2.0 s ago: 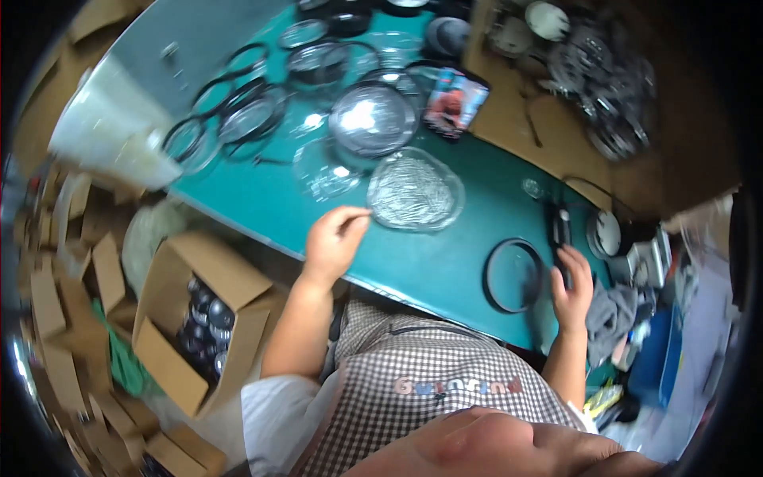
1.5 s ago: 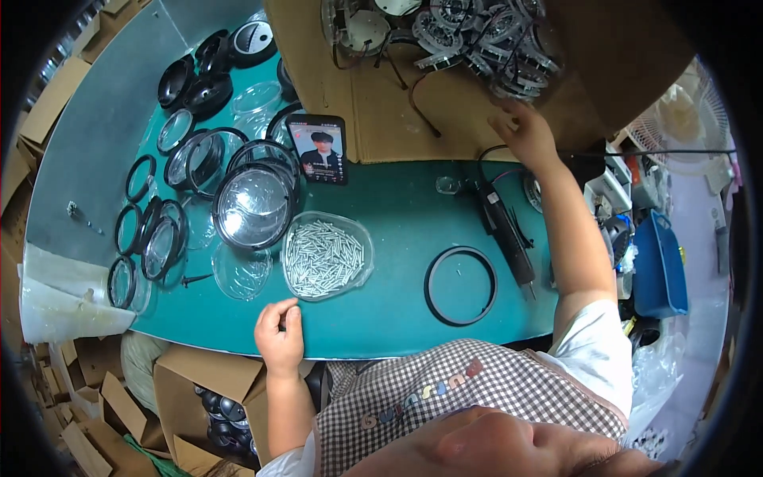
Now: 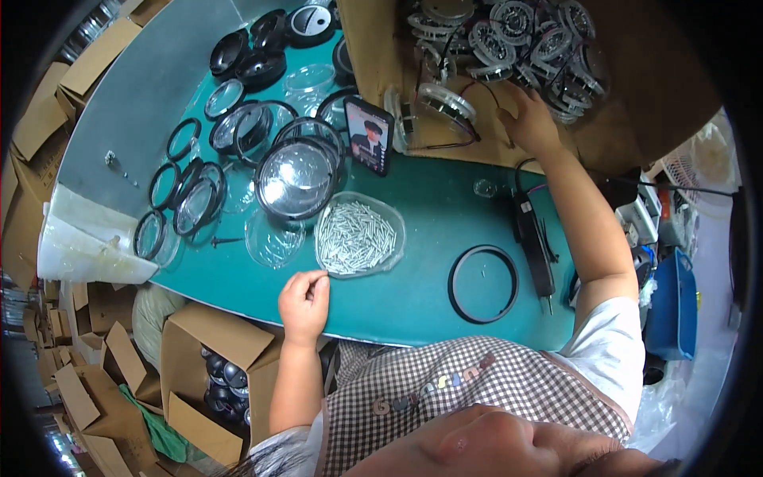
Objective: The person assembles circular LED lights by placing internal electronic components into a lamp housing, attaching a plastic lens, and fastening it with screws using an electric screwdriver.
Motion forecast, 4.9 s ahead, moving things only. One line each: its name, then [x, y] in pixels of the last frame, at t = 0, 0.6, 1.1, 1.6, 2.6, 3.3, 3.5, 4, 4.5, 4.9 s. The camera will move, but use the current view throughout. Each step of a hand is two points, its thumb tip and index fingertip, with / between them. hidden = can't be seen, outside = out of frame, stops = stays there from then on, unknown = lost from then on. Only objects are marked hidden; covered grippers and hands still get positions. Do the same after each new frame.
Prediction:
round LED module with wires: [447, 101] [443, 92] [508, 169] [438, 296] [474, 304] [460, 300] [478, 329] [477, 326] [470, 326] [429, 308]
gray cloth: [606, 303] [606, 303] [606, 303] [606, 303] [549, 315] [484, 326] [513, 291] [506, 340] [488, 360] [527, 291]
left hand: [324, 278]/[323, 273] [323, 276]/[321, 272] [322, 275]/[321, 268] [421, 324]/[412, 244] [437, 295]/[463, 247] [450, 307]/[466, 258] [473, 342]/[463, 267] [472, 343]/[467, 269] [464, 333]/[465, 269] [390, 305]/[420, 247]
right hand: [499, 110]/[501, 90] [451, 121]/[458, 93] [546, 189]/[527, 168] [450, 355]/[460, 307] [544, 336]/[561, 319] [478, 329]/[485, 315] [490, 311]/[490, 296] [485, 331]/[492, 311] [472, 345]/[481, 331] [554, 297]/[564, 275]

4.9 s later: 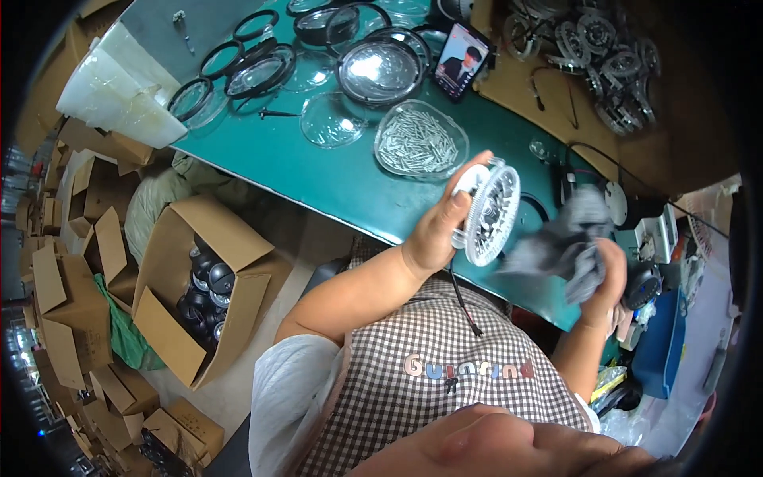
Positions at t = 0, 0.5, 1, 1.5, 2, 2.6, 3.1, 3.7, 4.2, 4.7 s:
round LED module with wires: [488, 212] [383, 169] [381, 180] [378, 188] [453, 301] [493, 278] [515, 244] [524, 222] [490, 203] [498, 232]
clear lens with black rim: [379, 72] [379, 72] [388, 76] [431, 88] [504, 252] [520, 195] [530, 194] [499, 163] [507, 210] [517, 201]
gray cloth: [565, 242] hidden hidden hidden [604, 263] stops
left hand: [460, 189]/[487, 159] [332, 154]/[372, 128] [336, 169]/[380, 137] [336, 185]/[377, 143] [448, 299]/[480, 256] [473, 272]/[495, 213] [517, 313]/[495, 176] [481, 282]/[523, 201] [480, 240]/[486, 154] [470, 260]/[525, 219]
right hand: [582, 262]/[597, 242] [542, 192]/[544, 152] [418, 66]/[435, 59] [457, 55]/[463, 47] [510, 230]/[496, 214] [531, 231]/[531, 204] [535, 226]/[538, 200] [520, 215]/[513, 199] [524, 221]/[517, 198] [536, 224]/[516, 202]

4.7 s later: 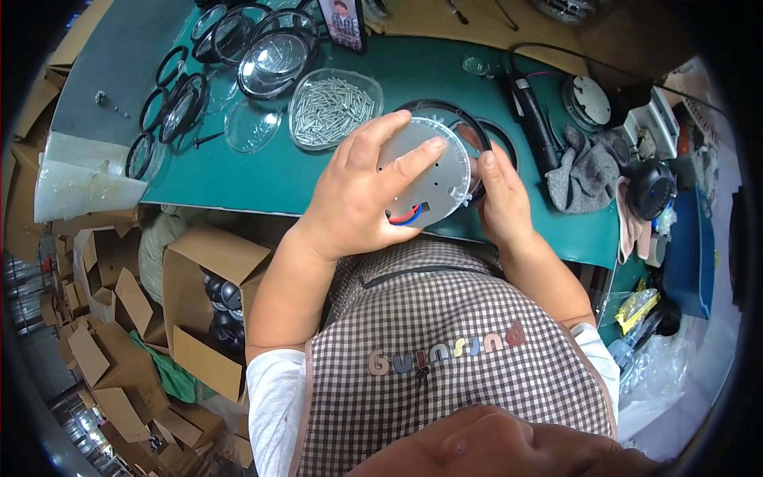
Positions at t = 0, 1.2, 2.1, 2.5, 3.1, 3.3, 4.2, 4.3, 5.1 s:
round LED module with wires: [427, 174] [444, 176] [431, 178] [427, 153] [447, 141] [446, 147] [437, 156] stops
clear lens with black rim: [459, 129] [444, 122] [429, 133] [427, 156] [431, 120] [431, 125] [439, 178] stops
left hand: [413, 213]/[446, 149] [439, 219]/[410, 111] [390, 162]/[383, 153] [383, 140]/[374, 144] [413, 134]/[401, 137] [413, 137]/[403, 134] outside outside outside
right hand: [484, 149]/[460, 130] [492, 167]/[477, 145] [474, 167]/[463, 148] [479, 166]/[482, 133] [428, 202]/[418, 188] [433, 201]/[428, 190] [491, 192]/[484, 196] [497, 198]/[482, 200] [534, 151]/[498, 153]

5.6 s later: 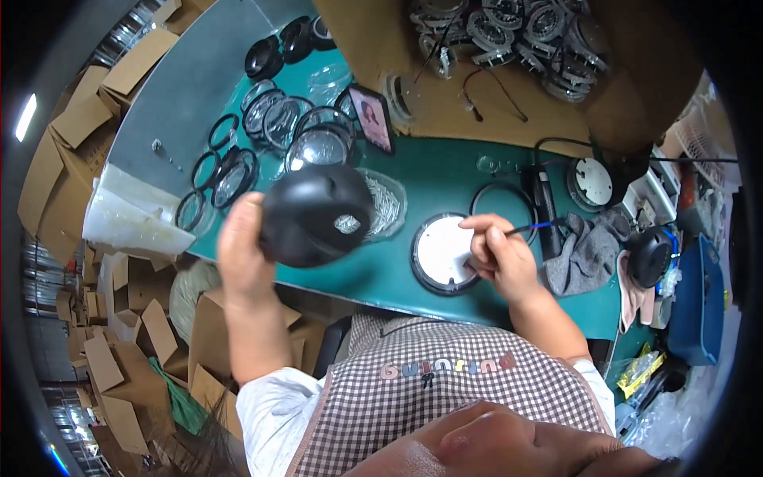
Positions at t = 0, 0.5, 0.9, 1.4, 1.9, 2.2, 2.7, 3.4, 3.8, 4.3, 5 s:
clear lens with black rim: [445, 254] [445, 254] [445, 254] [445, 254] hidden hidden hidden hidden hidden hidden [494, 285]
black domed lamp housing: [316, 215] [439, 255] [395, 249] [360, 251] [408, 258] [410, 257] [432, 276] [446, 267] [449, 269] [455, 264] [456, 289]
left hand: [245, 205]/[263, 190] [374, 240]/[402, 218] [347, 244]/[372, 216] [300, 261]/[334, 222] [356, 256]/[382, 219] [357, 253]/[385, 221] [380, 256]/[411, 232] [424, 251]/[432, 233] [431, 248]/[422, 229] [456, 263]/[422, 219] [428, 259]/[442, 240]
right hand: [492, 228]/[462, 225] [494, 210]/[466, 227] [473, 239]/[470, 217] [485, 217]/[471, 218] [475, 234]/[458, 238] [469, 250]/[457, 257] [472, 252]/[455, 249] [473, 295]/[457, 280] [486, 281]/[490, 251] [482, 285]/[494, 245] [493, 321]/[494, 219]

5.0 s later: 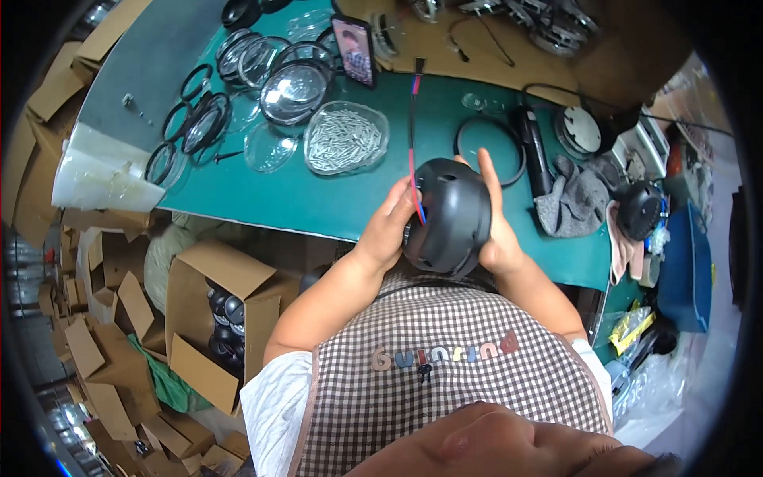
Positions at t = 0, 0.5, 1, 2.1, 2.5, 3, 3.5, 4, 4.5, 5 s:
clear lens with black rim: [484, 222] [485, 226] [483, 228] [481, 222] [481, 224] [480, 220] [478, 240] [456, 228] [454, 238] [446, 212]
black domed lamp housing: [446, 218] [452, 216] [451, 221] [448, 221] [449, 220] [449, 220] [446, 260] [454, 257] [451, 265] [446, 244]
left hand: [414, 188]/[427, 173] [452, 273]/[422, 156] [446, 288]/[431, 168] [454, 272]/[410, 164] [454, 271]/[414, 162] [455, 279]/[409, 167] [409, 274]/[417, 186] [435, 305]/[431, 214] [434, 307]/[429, 216] [441, 292]/[427, 208]
right hand: [491, 250]/[484, 150] [498, 188]/[442, 165] [508, 184]/[430, 177] [491, 259]/[468, 159] unknown

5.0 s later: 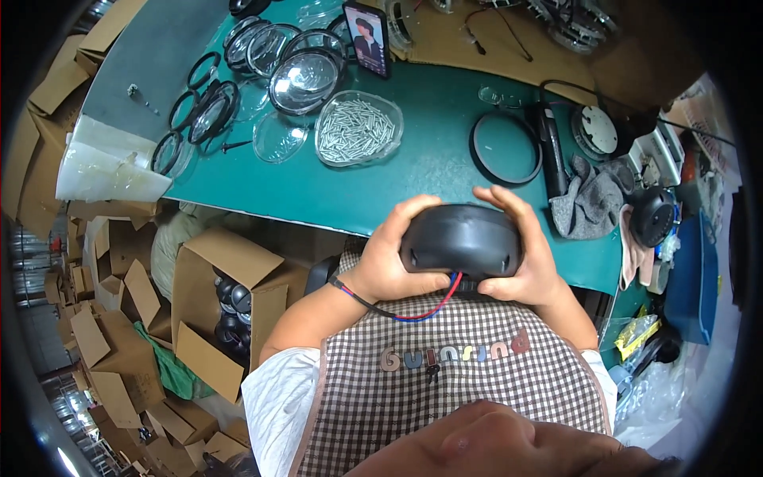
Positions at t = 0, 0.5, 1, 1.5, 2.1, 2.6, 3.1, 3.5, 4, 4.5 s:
black domed lamp housing: [460, 243] [458, 255] [457, 250] [500, 200] [503, 190] [508, 174] [504, 175] [501, 167] [491, 165] [491, 165]
left hand: [453, 291]/[442, 205] [450, 297]/[448, 207] [455, 286]/[444, 212] [494, 187]/[476, 143] [488, 174]/[477, 145] [502, 150]/[483, 129] [494, 148]/[484, 128] [504, 199]/[504, 160] [451, 175]/[447, 155] [360, 146]/[352, 133]
right hand: [477, 290]/[491, 192] [471, 296]/[478, 212] [465, 294]/[479, 215] [530, 200]/[529, 171] [534, 188]/[522, 171] [536, 176]/[528, 159] [530, 175]/[535, 149] [518, 178]/[529, 149] [513, 163]/[519, 126] [387, 139]/[382, 135]

